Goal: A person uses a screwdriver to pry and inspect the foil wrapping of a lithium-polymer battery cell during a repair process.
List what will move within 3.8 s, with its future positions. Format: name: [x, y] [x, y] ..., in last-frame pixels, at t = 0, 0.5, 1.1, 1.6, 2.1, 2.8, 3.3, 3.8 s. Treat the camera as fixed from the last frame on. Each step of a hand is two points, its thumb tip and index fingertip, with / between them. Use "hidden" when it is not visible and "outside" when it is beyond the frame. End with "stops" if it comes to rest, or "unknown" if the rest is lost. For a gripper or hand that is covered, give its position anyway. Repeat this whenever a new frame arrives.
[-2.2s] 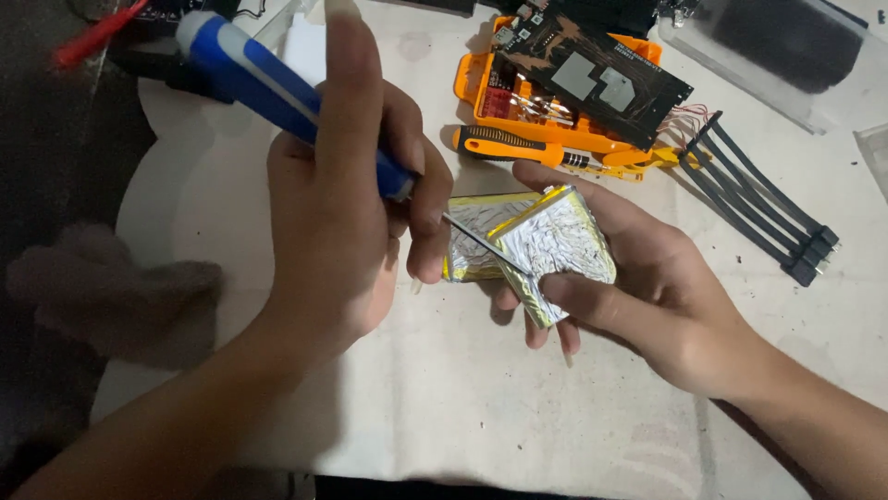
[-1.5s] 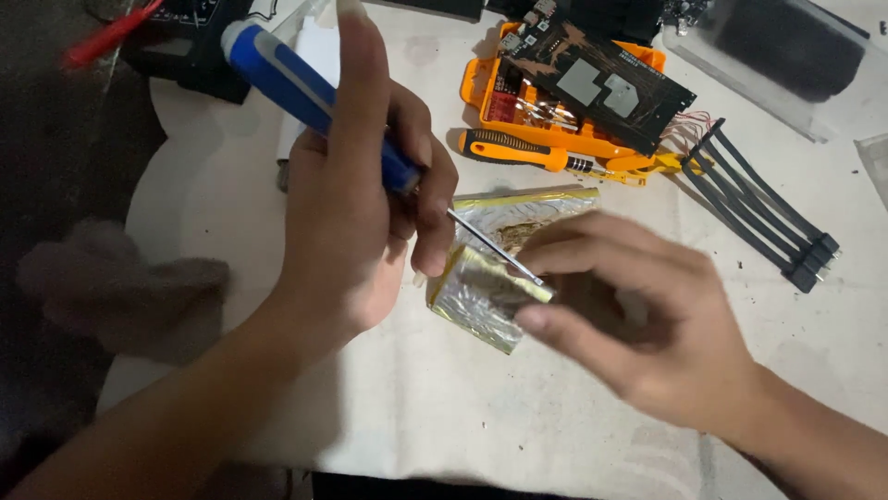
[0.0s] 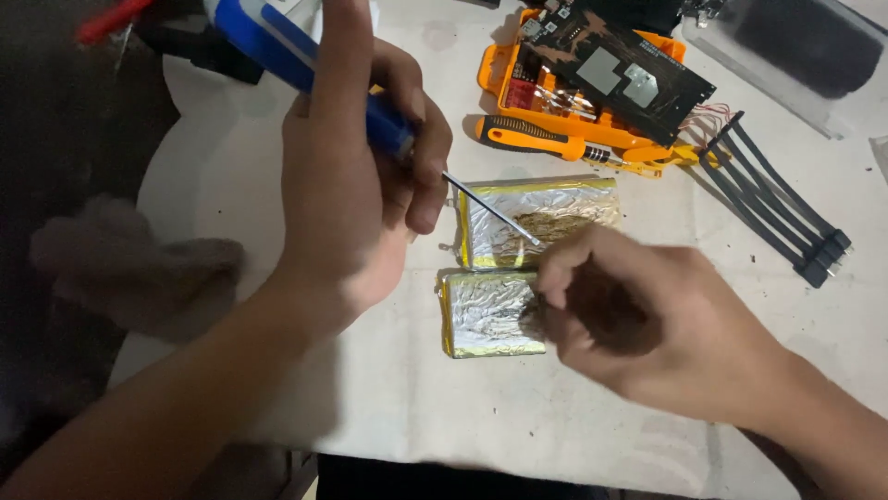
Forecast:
blue and grey screwdriver: [364, 114] [351, 101] [345, 100] [352, 108] [361, 115] [383, 111] [377, 109] [411, 125]
small foil-wrapped battery cell: [494, 314] [494, 313] [494, 313] [490, 319] [550, 296] [588, 209] [589, 207] [582, 201]
left hand: [348, 7]/[407, 116] outside/[397, 106] outside/[383, 104] outside/[391, 109] [321, 7]/[381, 98] [394, 11]/[429, 112] [404, 18]/[433, 117] [444, 34]/[455, 125]
right hand: [551, 335]/[551, 315] [692, 115]/[717, 72] [515, 375]/[506, 280] [496, 395]/[498, 279] [548, 337]/[533, 216] [592, 231]/[600, 173] [602, 226]/[581, 163] [582, 250]/[577, 153]

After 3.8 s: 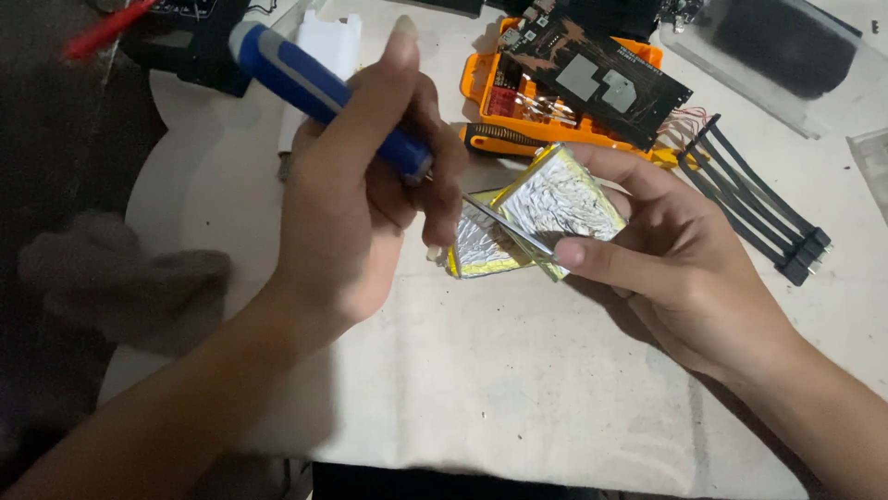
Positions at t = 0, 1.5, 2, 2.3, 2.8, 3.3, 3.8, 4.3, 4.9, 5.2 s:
blue and grey screwdriver: [382, 142] [336, 128] [320, 123] [330, 129] [332, 127] [343, 127] [348, 126] [354, 126] stops
small foil-wrapped battery cell: [559, 208] [543, 228] [542, 226] [546, 222] [549, 219] [581, 222] [581, 219] [564, 232] [555, 232] [551, 228]
left hand: [407, 56]/[427, 139] [358, 30]/[394, 131] [313, 22]/[368, 111] [340, 36]/[381, 133] [314, 26]/[382, 116] [320, 9]/[384, 108] [306, 18]/[385, 115] [348, 39]/[416, 129] [356, 31]/[409, 123] [370, 40]/[417, 131]
right hand: [562, 256]/[555, 161] [561, 308]/[531, 163] [562, 307]/[533, 163] [564, 306]/[536, 163] [564, 297]/[541, 156] [558, 294]/[550, 153] [571, 258]/[557, 167] [576, 262]/[540, 162] [567, 294]/[537, 159] [560, 305]/[532, 158]

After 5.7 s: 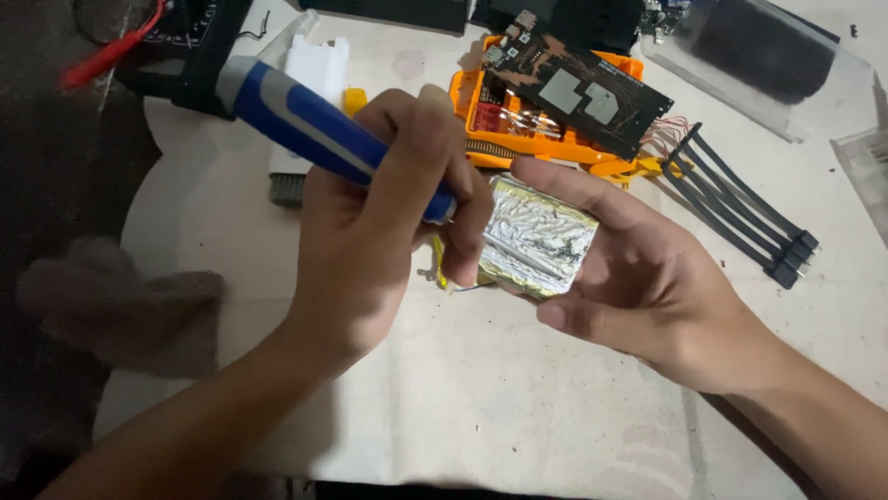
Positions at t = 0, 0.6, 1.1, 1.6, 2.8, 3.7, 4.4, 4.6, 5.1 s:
blue and grey screwdriver: [388, 176] [376, 170] [380, 183] [383, 172] [363, 166] [342, 164] [348, 178] [348, 177] [349, 170]
small foil-wrapped battery cell: [536, 237] [537, 232] [539, 229] [539, 226] [540, 218] [537, 240] [531, 250] [532, 251] [537, 244]
left hand: [440, 120]/[451, 184] [395, 88]/[443, 179] [465, 118]/[463, 210] [437, 99]/[461, 200] [361, 59]/[405, 178] [363, 70]/[409, 182] [421, 103]/[438, 195] [417, 102]/[438, 200] [395, 86]/[428, 193]
right hand: [543, 317]/[514, 169] [545, 315]/[522, 163] [542, 301]/[536, 149] [541, 300]/[527, 156] [536, 295]/[532, 149] [551, 296]/[524, 182] [544, 294]/[512, 188] [541, 301]/[513, 192] [552, 288]/[520, 183]

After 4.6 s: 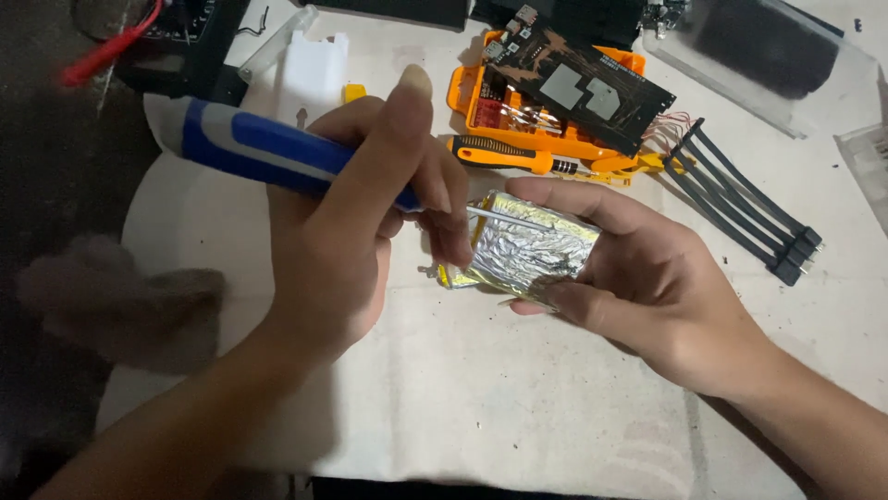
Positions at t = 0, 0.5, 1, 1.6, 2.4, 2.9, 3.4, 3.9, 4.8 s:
blue and grey screwdriver: [347, 174] [349, 167] [358, 171] [350, 164] [336, 167] [356, 171] [366, 181] [356, 203] [352, 203]
small foil-wrapped battery cell: [533, 249] [538, 241] [532, 250] [540, 246] [544, 248] [529, 255] [528, 256] [523, 254] [511, 257]
left hand: [417, 97]/[438, 197] [394, 82]/[428, 190] [411, 86]/[430, 195] [381, 72]/[420, 186] [353, 73]/[405, 188] [407, 97]/[423, 193] [416, 104]/[432, 199] [446, 150]/[445, 217] [457, 151]/[445, 222]
right hand: [542, 299]/[514, 189] [554, 286]/[521, 180] [552, 285]/[513, 183] [563, 271]/[522, 186] [564, 271]/[526, 188] [560, 277]/[517, 199] [545, 288]/[510, 196] [539, 291]/[513, 192] [533, 289]/[508, 194]

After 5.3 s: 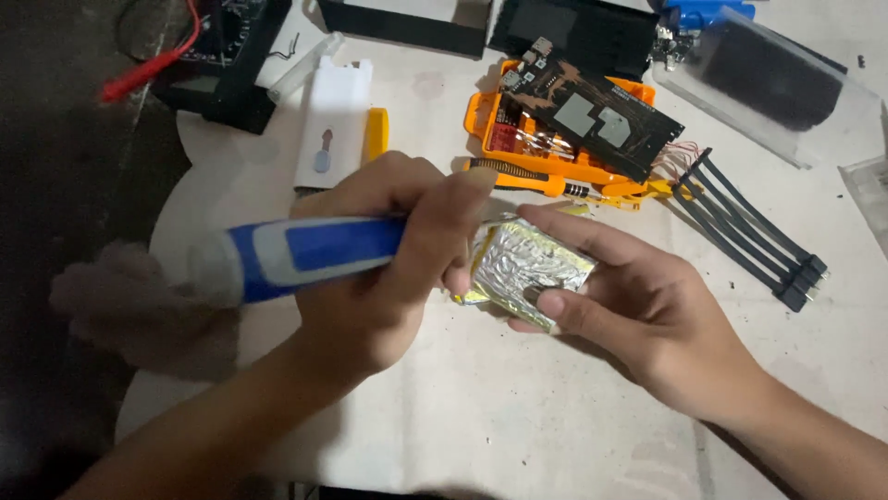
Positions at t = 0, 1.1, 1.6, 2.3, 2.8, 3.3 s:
blue and grey screwdriver: [372, 246] [378, 196] [400, 210] [391, 205] [373, 182] [428, 236]
small foil-wrapped battery cell: [531, 272] [527, 274] [529, 274] [528, 275] [529, 272] [570, 262]
left hand: [469, 200]/[457, 239] [444, 133]/[429, 224] [474, 157]/[459, 234] [467, 149]/[444, 234] [405, 105]/[417, 206] [481, 166]/[510, 215]
right hand: [544, 304]/[520, 217] [545, 299]/[516, 223] [542, 296]/[509, 221] [539, 300]/[508, 222] [542, 296]/[509, 221] [596, 291]/[549, 208]

